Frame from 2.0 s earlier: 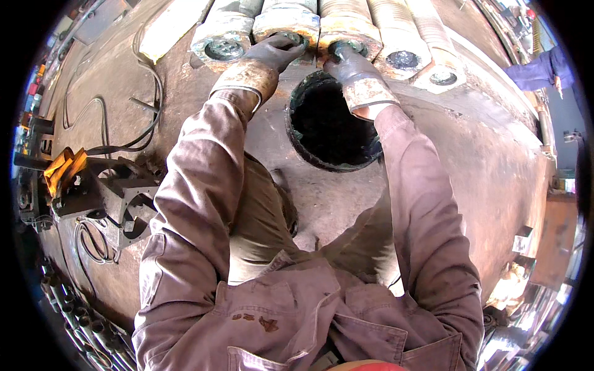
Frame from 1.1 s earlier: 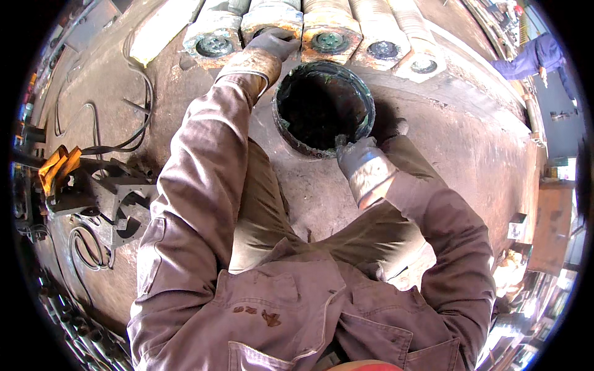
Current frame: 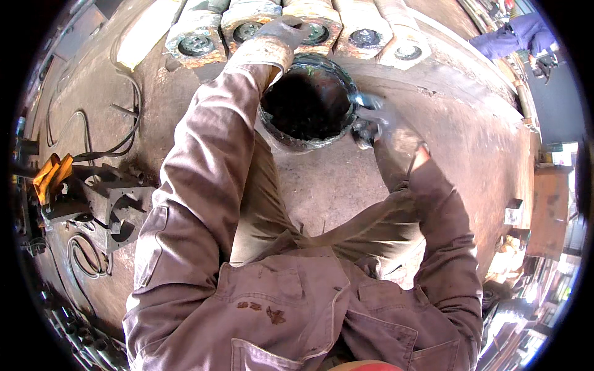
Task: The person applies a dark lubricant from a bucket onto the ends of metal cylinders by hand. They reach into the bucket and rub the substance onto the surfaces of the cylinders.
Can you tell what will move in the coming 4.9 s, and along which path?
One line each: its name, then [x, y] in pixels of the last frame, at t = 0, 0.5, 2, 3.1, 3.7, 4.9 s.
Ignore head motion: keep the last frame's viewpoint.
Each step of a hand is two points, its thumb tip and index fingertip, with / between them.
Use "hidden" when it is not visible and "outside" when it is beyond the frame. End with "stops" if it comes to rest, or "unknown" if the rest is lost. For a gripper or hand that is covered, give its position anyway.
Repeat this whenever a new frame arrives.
left hand: [309, 30]/[298, 23] [300, 36]/[292, 28] [240, 16]/[236, 17] [247, 16]/[245, 15] [247, 17]/[244, 14] [254, 32]/[266, 20]
right hand: [361, 109]/[354, 107] [365, 79]/[361, 73] [265, 114]/[260, 112] [300, 64]/[298, 70] [294, 112]/[291, 110] [339, 152]/[336, 147]

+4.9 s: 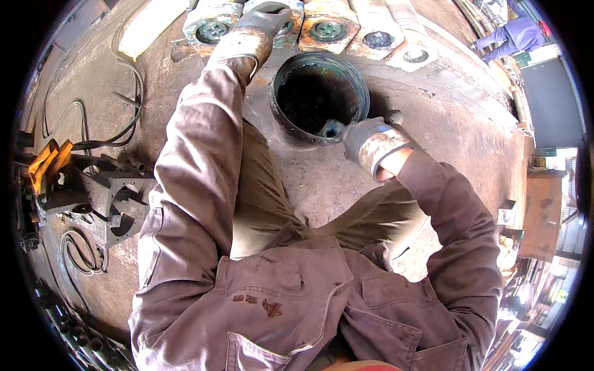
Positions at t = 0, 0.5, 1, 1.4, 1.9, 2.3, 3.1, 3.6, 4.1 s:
left hand: [278, 22]/[291, 12] [325, 16]/[325, 10] [329, 27]/[327, 18] [336, 22]/[327, 16] [332, 22]/[324, 17] [333, 25]/[327, 18] [329, 19]/[320, 13] [319, 23]/[314, 19] [320, 20]/[317, 17]
right hand: [355, 145]/[352, 140] [358, 159]/[355, 141] [360, 129]/[352, 111] [370, 145]/[364, 121] [407, 88]/[371, 91] [367, 112]/[358, 92] [393, 116]/[389, 108] [374, 76]/[364, 80] [408, 88]/[398, 85]

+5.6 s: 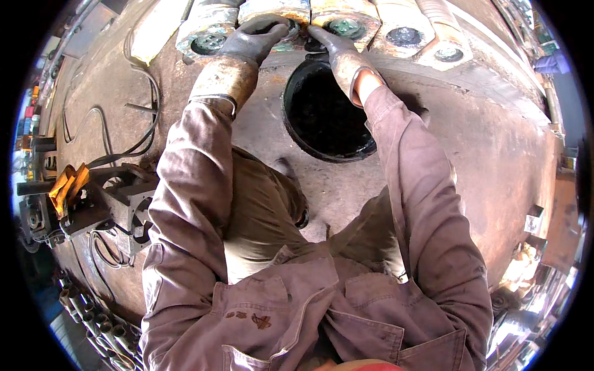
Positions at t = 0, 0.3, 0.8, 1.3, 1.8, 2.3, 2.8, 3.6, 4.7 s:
left hand: [287, 30]/[285, 22] [287, 31]/[283, 23] [295, 33]/[291, 24] [290, 33]/[289, 23] [290, 22]/[288, 14] [276, 19]/[271, 12] [274, 15]/[273, 7] [282, 24]/[277, 11] [282, 22]/[279, 15]
right hand: [316, 30]/[317, 35] [318, 24]/[317, 28] [310, 35]/[329, 34] [321, 58]/[329, 38] [304, 83]/[307, 80] [317, 61]/[326, 51] [318, 34]/[330, 28] [319, 53]/[330, 31] [324, 41]/[334, 28]

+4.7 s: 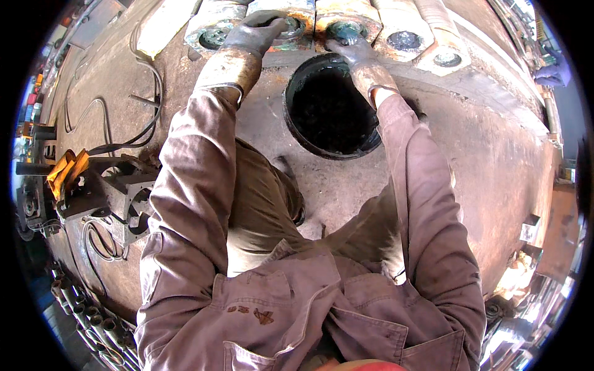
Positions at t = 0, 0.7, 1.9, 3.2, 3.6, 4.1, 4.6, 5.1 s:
left hand: [285, 23]/[283, 17] [283, 23]/[279, 18] [264, 8]/[264, 3] [281, 26]/[278, 19] [279, 24]/[281, 16] [291, 29]/[289, 20] [282, 31]/[279, 22] [280, 29]/[280, 22]
right hand: [325, 44]/[335, 32] [330, 63]/[335, 44] [299, 96]/[311, 106] [321, 34]/[318, 31] [343, 51]/[334, 38] [343, 83]/[345, 83] [334, 53]/[338, 39] [318, 56]/[325, 40]

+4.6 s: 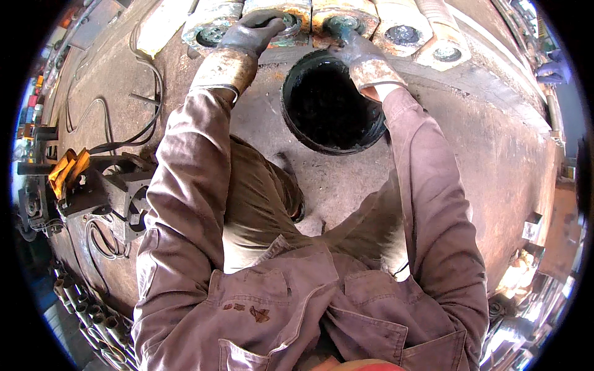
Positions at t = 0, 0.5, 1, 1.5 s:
left hand: [282, 25]/[280, 16] [280, 23]/[281, 16] [289, 16]/[286, 11] [294, 14]/[288, 11]
right hand: [336, 47]/[341, 33] [320, 50]/[327, 34] [338, 66]/[333, 57] [354, 134]/[353, 127]

